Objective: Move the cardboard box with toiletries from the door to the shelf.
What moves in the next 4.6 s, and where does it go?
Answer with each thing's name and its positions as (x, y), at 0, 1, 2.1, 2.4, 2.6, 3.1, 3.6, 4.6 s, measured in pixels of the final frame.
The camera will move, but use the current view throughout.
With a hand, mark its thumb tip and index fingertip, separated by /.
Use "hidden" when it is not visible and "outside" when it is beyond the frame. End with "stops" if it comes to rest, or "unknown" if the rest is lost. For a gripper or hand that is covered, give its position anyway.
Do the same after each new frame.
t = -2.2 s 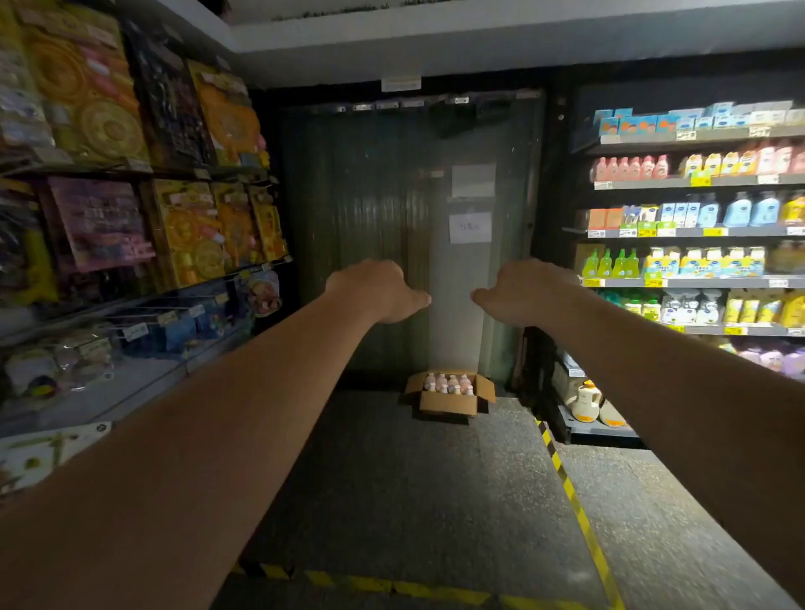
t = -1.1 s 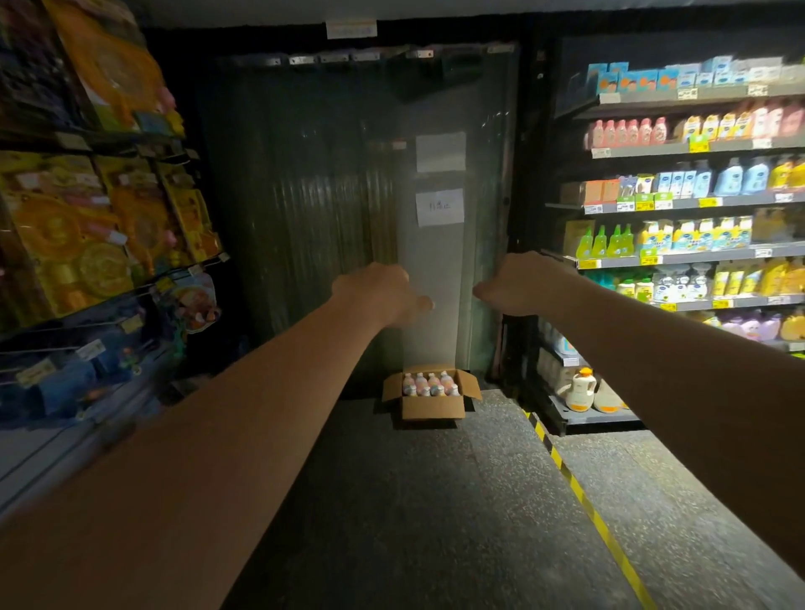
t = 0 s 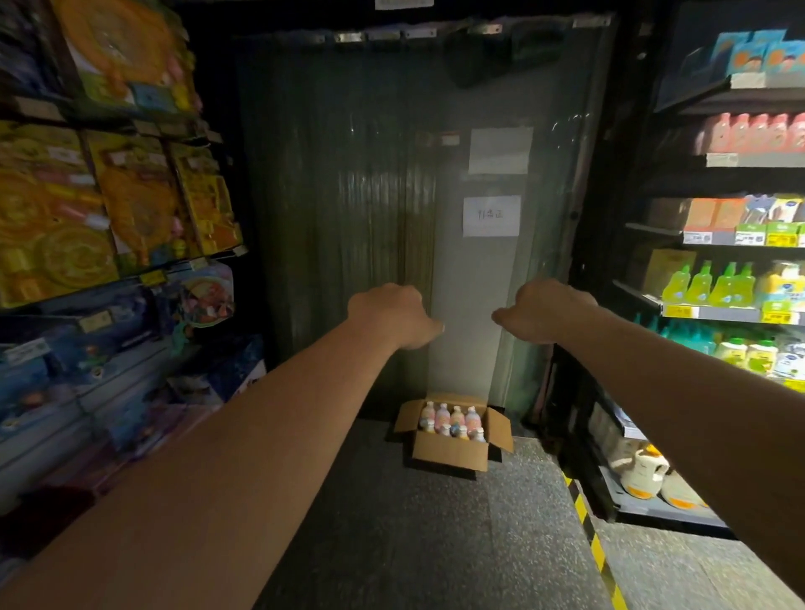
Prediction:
left hand: (444, 321)/(415, 308) (412, 262)/(400, 260) (458, 249)/(447, 250) (460, 248)/(450, 249) (458, 241)/(450, 241) (454, 257)/(449, 256) (452, 315)/(446, 318) (442, 381)/(437, 381)
right hand: (492, 307)/(518, 306) (438, 261)/(457, 264) (475, 250)/(485, 251) (474, 249)/(484, 250) (473, 245)/(483, 245) (467, 265)/(478, 266) (467, 320)/(474, 325) (470, 390)/(477, 393)

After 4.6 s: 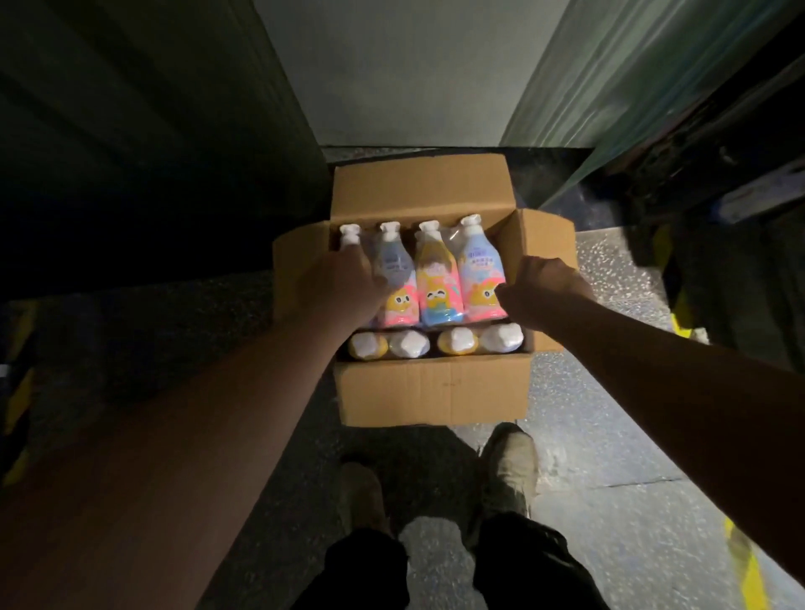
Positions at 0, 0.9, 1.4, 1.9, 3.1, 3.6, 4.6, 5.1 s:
open cardboard box: (430, 296) (427, 295) (423, 297) (425, 297) (475, 375) (542, 525) outside outside
twin pack of yellow and blue pump bottles: (459, 275) (459, 275) (459, 275) (468, 276) (592, 360) (735, 562) outside outside
left hand: (379, 266)/(358, 253) (331, 291)/(313, 277) (325, 296)/(313, 298) (328, 304)/(327, 304) (298, 393)/(295, 385) (320, 574)/(317, 546) outside outside
right hand: (501, 282)/(524, 270) (525, 270)/(533, 267) (530, 268)/(537, 272) (526, 274)/(532, 278) (692, 350)/(686, 351) outside outside outside

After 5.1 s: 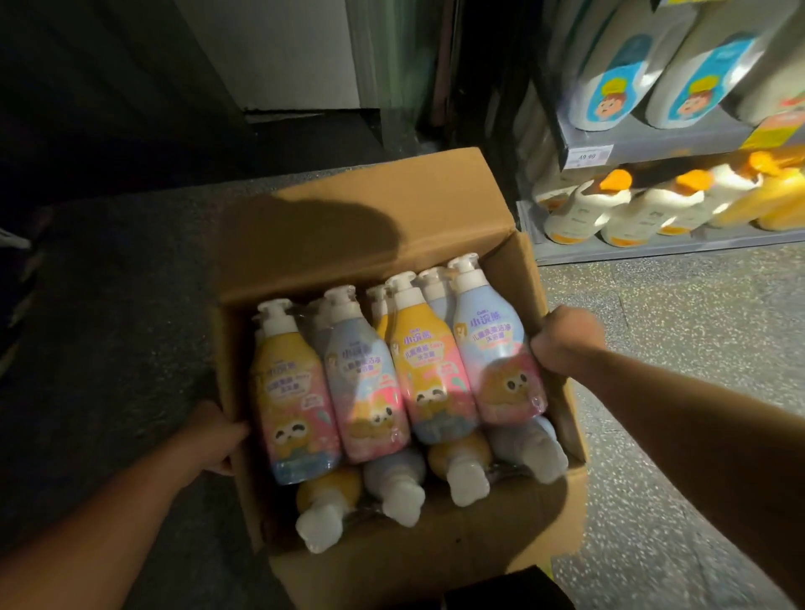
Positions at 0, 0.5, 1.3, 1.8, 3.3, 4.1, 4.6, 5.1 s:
open cardboard box: (400, 392) (531, 567) outside outside outside outside outside outside
twin pack of yellow and blue pump bottles: (463, 355) (565, 457) outside outside outside outside outside outside
left hand: (242, 434)/(240, 425) (299, 527)/(296, 509) outside outside outside outside outside outside
right hand: (546, 330)/(548, 332) (687, 447)/(679, 438) outside outside outside outside outside outside

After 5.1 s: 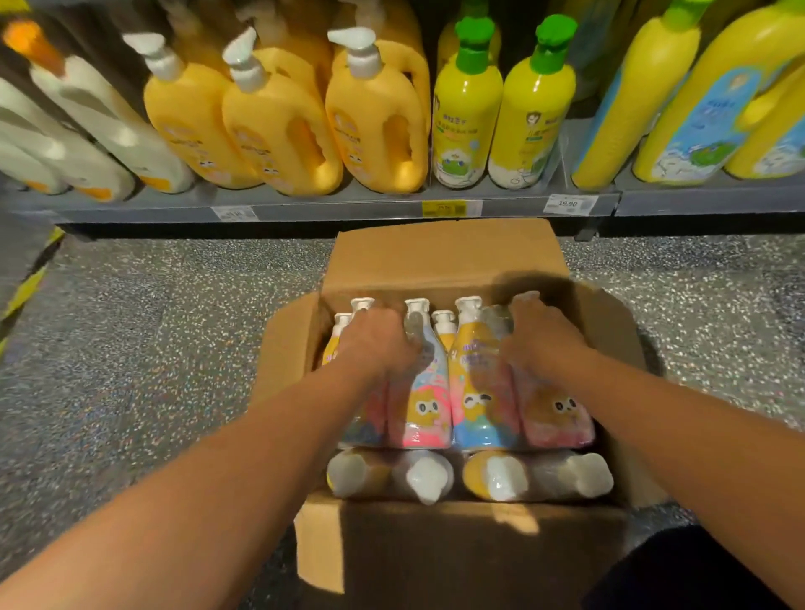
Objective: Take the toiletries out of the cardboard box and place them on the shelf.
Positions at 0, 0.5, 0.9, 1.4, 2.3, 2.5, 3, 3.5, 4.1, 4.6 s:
twin pack of yellow and blue pump bottles: (518, 380) (513, 382) (518, 380) (489, 345) hidden hidden hidden hidden hidden hidden
left hand: (422, 335)/(401, 316) (474, 369)/(438, 316) (491, 360)/(431, 316) (477, 332)/(456, 310) unknown
right hand: (497, 331)/(520, 306) (491, 342)/(527, 343) (500, 343)/(530, 322) (483, 292)/(505, 279) unknown

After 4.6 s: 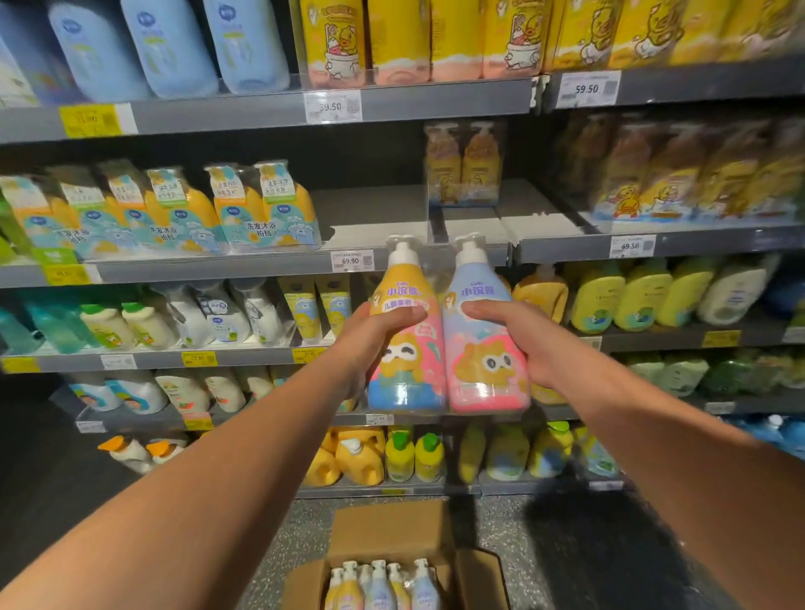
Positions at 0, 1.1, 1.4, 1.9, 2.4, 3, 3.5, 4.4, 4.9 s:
twin pack of yellow and blue pump bottles: (444, 336) (366, 214) (380, 193) (363, 186) (366, 186) (365, 185) (363, 184) (366, 177) (367, 174)
left hand: (424, 318)/(410, 313) (344, 215)/(325, 220) (374, 197)/(350, 214) (350, 194)/(331, 188) (356, 193)/(336, 184) (361, 208)/(321, 181) (338, 189)/(324, 189) (330, 170)/(337, 183) (336, 167)/(350, 184)
right hand: (460, 311)/(465, 313) (367, 188)/(379, 207) (377, 175)/(395, 185) (369, 170)/(385, 174) (373, 166)/(402, 167) (379, 186)/(404, 180) (393, 181)/(401, 188) (404, 180)/(391, 188) (404, 187)/(400, 194)

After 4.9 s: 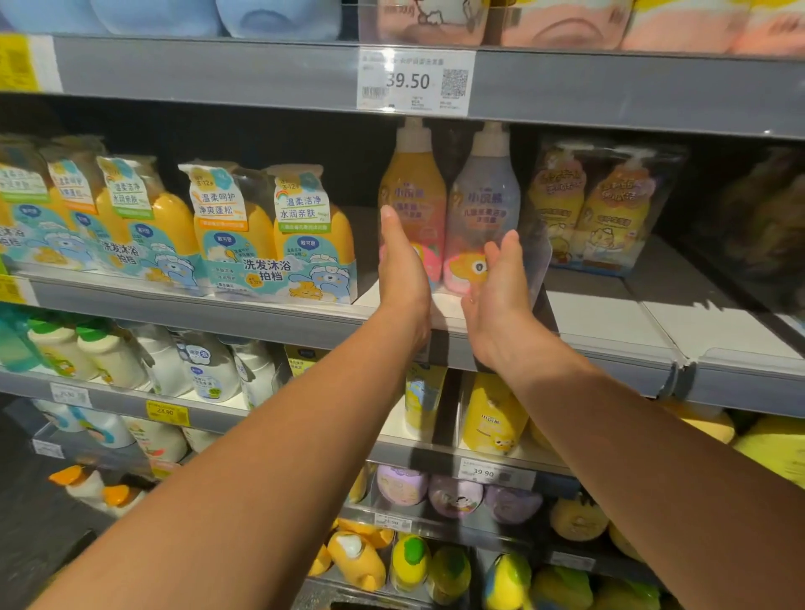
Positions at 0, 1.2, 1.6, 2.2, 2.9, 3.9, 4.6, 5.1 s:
left hand: (396, 194)/(412, 218) (426, 215)/(396, 237) (447, 213)/(397, 235) (438, 205)/(417, 240) (403, 221)/(414, 236) (395, 334)/(374, 308) outside outside
right hand: (502, 237)/(487, 242) (478, 221)/(491, 245) (462, 214)/(474, 253) (457, 197)/(475, 234) (498, 213)/(488, 221) (436, 318)/(458, 331) outside outside

